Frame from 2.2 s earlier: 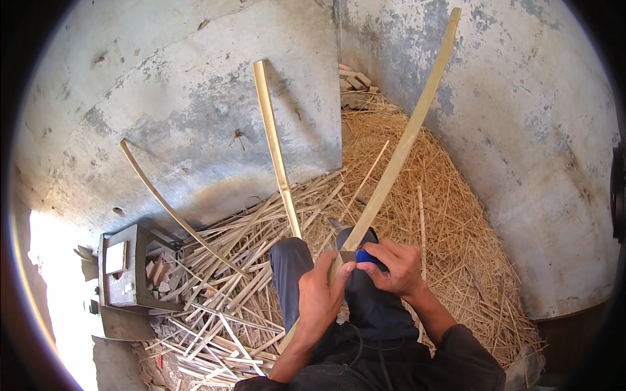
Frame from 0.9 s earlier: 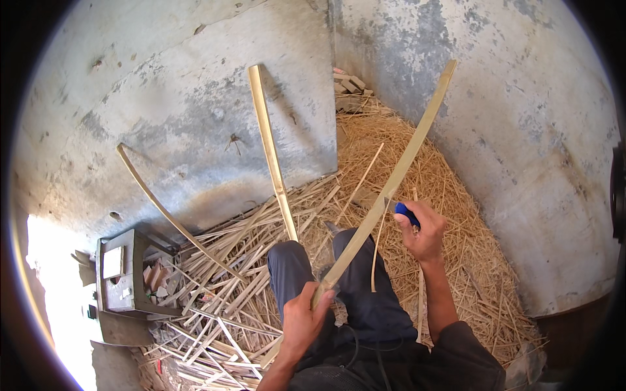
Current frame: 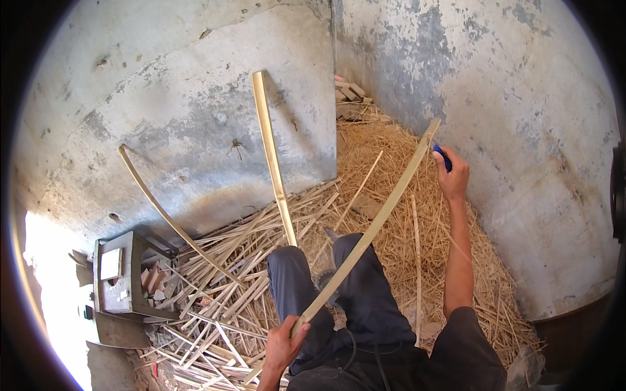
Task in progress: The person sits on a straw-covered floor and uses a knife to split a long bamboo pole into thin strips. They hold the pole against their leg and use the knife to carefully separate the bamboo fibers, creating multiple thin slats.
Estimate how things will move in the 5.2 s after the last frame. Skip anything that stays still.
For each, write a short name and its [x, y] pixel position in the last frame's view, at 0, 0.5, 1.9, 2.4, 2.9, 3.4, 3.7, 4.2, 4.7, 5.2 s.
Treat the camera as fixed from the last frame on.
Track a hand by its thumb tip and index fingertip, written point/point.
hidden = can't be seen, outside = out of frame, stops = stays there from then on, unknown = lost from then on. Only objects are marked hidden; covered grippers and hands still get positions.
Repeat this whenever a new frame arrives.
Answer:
long bamboo slat: [367, 239] [375, 234] [377, 230] [369, 238] [370, 250] [338, 207] [356, 176] [389, 163] stops
small blue-handled knife: [440, 153] [447, 150] [451, 150] [455, 152] [475, 151] [432, 223] [398, 220] [358, 271] [357, 268] [355, 265]
left hand: [308, 325]/[300, 323] [306, 327]/[299, 324] [301, 328]/[294, 321] [298, 325]/[291, 314] [293, 330]/[287, 320] [288, 310]/[292, 311] [309, 282]/[320, 281] [339, 277]/[344, 279] [341, 274]/[341, 280] [340, 270]/[335, 280]
right hand: [435, 151]/[439, 148] [441, 148]/[444, 146] [446, 148]/[449, 146] [448, 149]/[451, 147] [470, 143]/[469, 145] [432, 203]/[424, 211] [396, 224]/[392, 221] [351, 280]/[358, 262] [352, 277]/[358, 259] [351, 274]/[358, 256]

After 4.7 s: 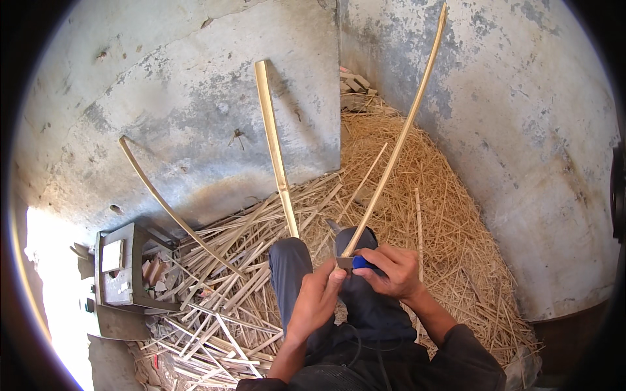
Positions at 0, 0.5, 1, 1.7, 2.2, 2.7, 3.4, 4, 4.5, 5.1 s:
long bamboo slat: [395, 154] [391, 153] [411, 177] [386, 153] [390, 149] [387, 157] [397, 168] [393, 192] [378, 230] [329, 199]
small blue-handled knife: [360, 262] [357, 259] [438, 189] [358, 264] [352, 263] [379, 231] [376, 239] [405, 209] [444, 171] [461, 183]
left hand: [343, 269]/[343, 274] [342, 263]/[337, 273] [345, 284]/[339, 292] [337, 268]/[331, 277] [346, 269]/[330, 271] [342, 273]/[327, 274] [344, 283]/[331, 285] [332, 294]/[320, 297] [315, 317]/[302, 319] [277, 319]/[278, 329]
right hand: [354, 271]/[361, 253] [353, 268]/[361, 250] [426, 194]/[430, 190] [352, 272]/[360, 255] [347, 271]/[356, 254] [373, 237]/[383, 224] [370, 245]/[379, 233] [397, 215]/[406, 208] [434, 168]/[438, 166] [456, 180]/[460, 184]

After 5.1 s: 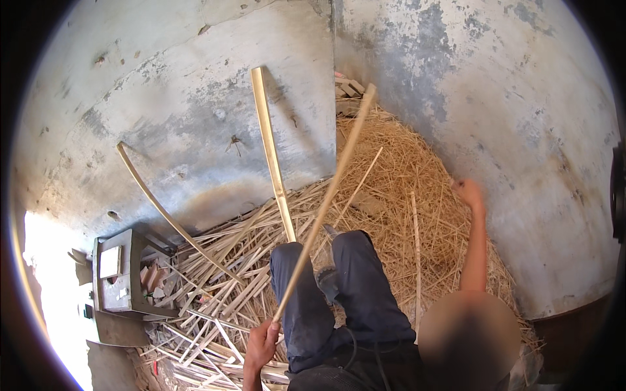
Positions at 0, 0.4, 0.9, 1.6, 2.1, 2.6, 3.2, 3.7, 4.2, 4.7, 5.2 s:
long bamboo slat: [326, 203] [322, 194] [384, 192] [392, 191] [395, 197] [390, 192] [392, 197] [386, 200] [391, 160] [385, 157] [390, 161]
small blue-handled knife: [457, 186] [413, 209] [395, 216] [388, 235] [361, 272] [358, 268] [362, 269] [480, 204] [357, 272] stops
left hand: [277, 323]/[277, 333] [287, 287]/[308, 307] [328, 278]/[346, 287] [355, 281]/[340, 260] [369, 279]/[347, 256] [363, 275]/[342, 254] [361, 273]/[345, 257] [343, 296]/[331, 285] [353, 285]/[341, 264] [351, 279]/[342, 255] [348, 276]/[339, 261]
right hand: [451, 183]/[456, 187] [405, 209]/[402, 205] [374, 218]/[370, 208] [382, 241]/[382, 228] [354, 279]/[363, 263] [354, 275]/[363, 261] [359, 273]/[369, 261] [471, 200]/[464, 201] [350, 279]/[358, 262] [347, 279]/[356, 264] [351, 274]/[360, 262]

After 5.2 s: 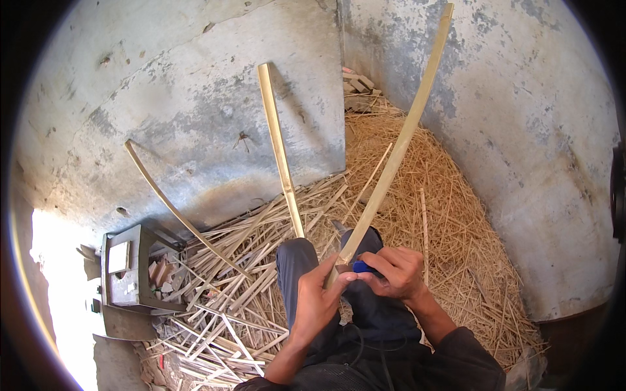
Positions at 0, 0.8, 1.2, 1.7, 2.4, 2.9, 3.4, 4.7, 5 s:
long bamboo slat: [397, 156] [398, 155] [381, 179] [396, 166] [393, 164] [403, 158] [395, 152] [385, 187] [379, 204]
small blue-handled knife: [359, 267] [357, 271] [354, 267] [359, 267] [440, 204] [365, 262] [358, 268] [406, 198] [421, 168]
left hand: [353, 274]/[345, 258] [363, 281]/[348, 254] [364, 273]/[344, 249] [357, 272]/[344, 253] [344, 285]/[342, 271] [353, 280]/[348, 267] [356, 276]/[353, 263] [344, 295]/[336, 288] [338, 306]/[330, 299]
right hand: [356, 272]/[366, 259] [351, 278]/[360, 261] [351, 274]/[359, 257] [354, 271]/[365, 257] [431, 202]/[432, 202] [357, 272]/[366, 253] [352, 275]/[359, 258] [395, 201]/[402, 192] [410, 167]/[414, 161]

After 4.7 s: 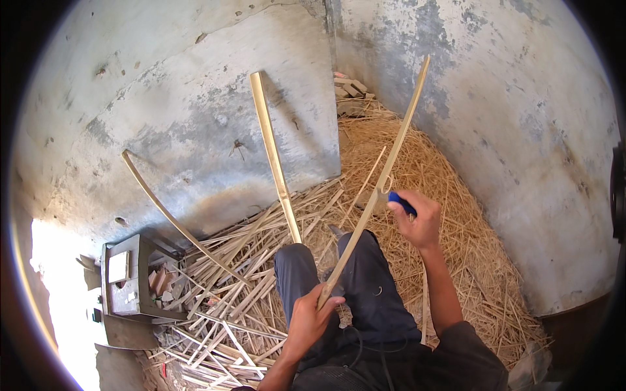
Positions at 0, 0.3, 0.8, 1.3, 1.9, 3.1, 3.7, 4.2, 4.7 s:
long bamboo slat: [379, 191] [373, 207] [359, 230] [303, 212] [292, 203] [311, 173] [296, 177] [307, 172] [304, 173]
small blue-handled knife: [398, 200] [413, 170] [455, 152] [423, 250] [411, 286] [416, 294] stops
machete with wooden handle: [335, 231] [335, 231] [335, 231] [335, 231] [335, 231] [359, 251] [363, 262] [367, 270] [357, 256]
left hand: [342, 298]/[334, 291] [336, 309]/[328, 302] [311, 326]/[315, 324] [286, 286]/[299, 288] [279, 283]/[287, 281] [275, 263]/[269, 241] [267, 272]/[258, 251] [270, 283]/[261, 263] [266, 287]/[257, 267]
right hand: [389, 204]/[396, 195] [403, 170]/[407, 164] [448, 151]/[451, 153] [418, 254]/[418, 253] [401, 291]/[407, 287] [370, 286]/[371, 282] [366, 282]/[369, 274] [368, 286]/[371, 277] [372, 281]/[378, 277]

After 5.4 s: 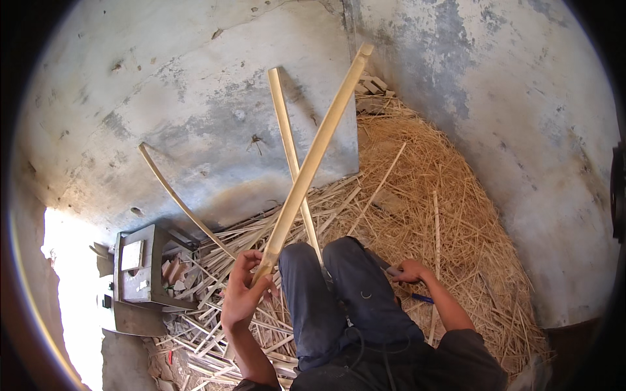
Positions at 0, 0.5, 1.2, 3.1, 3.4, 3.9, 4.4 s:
long bamboo slat: [306, 174] [297, 168] [294, 183] [326, 150] [343, 159] [348, 169] [338, 171]
machete with wooden handle: [382, 263] [405, 235] [396, 235] [393, 149] [395, 152] [390, 221] [376, 214]
left hand: [269, 279]/[262, 257] [266, 275]/[257, 257] [264, 281]/[256, 262] [308, 58]/[297, 50] [328, 53]/[350, 71] [321, 28]/[343, 59] [306, 39]/[315, 68]
right hand: [393, 282]/[402, 276] [415, 277]/[413, 260] [393, 273]/[391, 261] [346, 207]/[358, 207] [363, 207]/[369, 198] [379, 257]/[372, 251] [379, 242]/[363, 257]

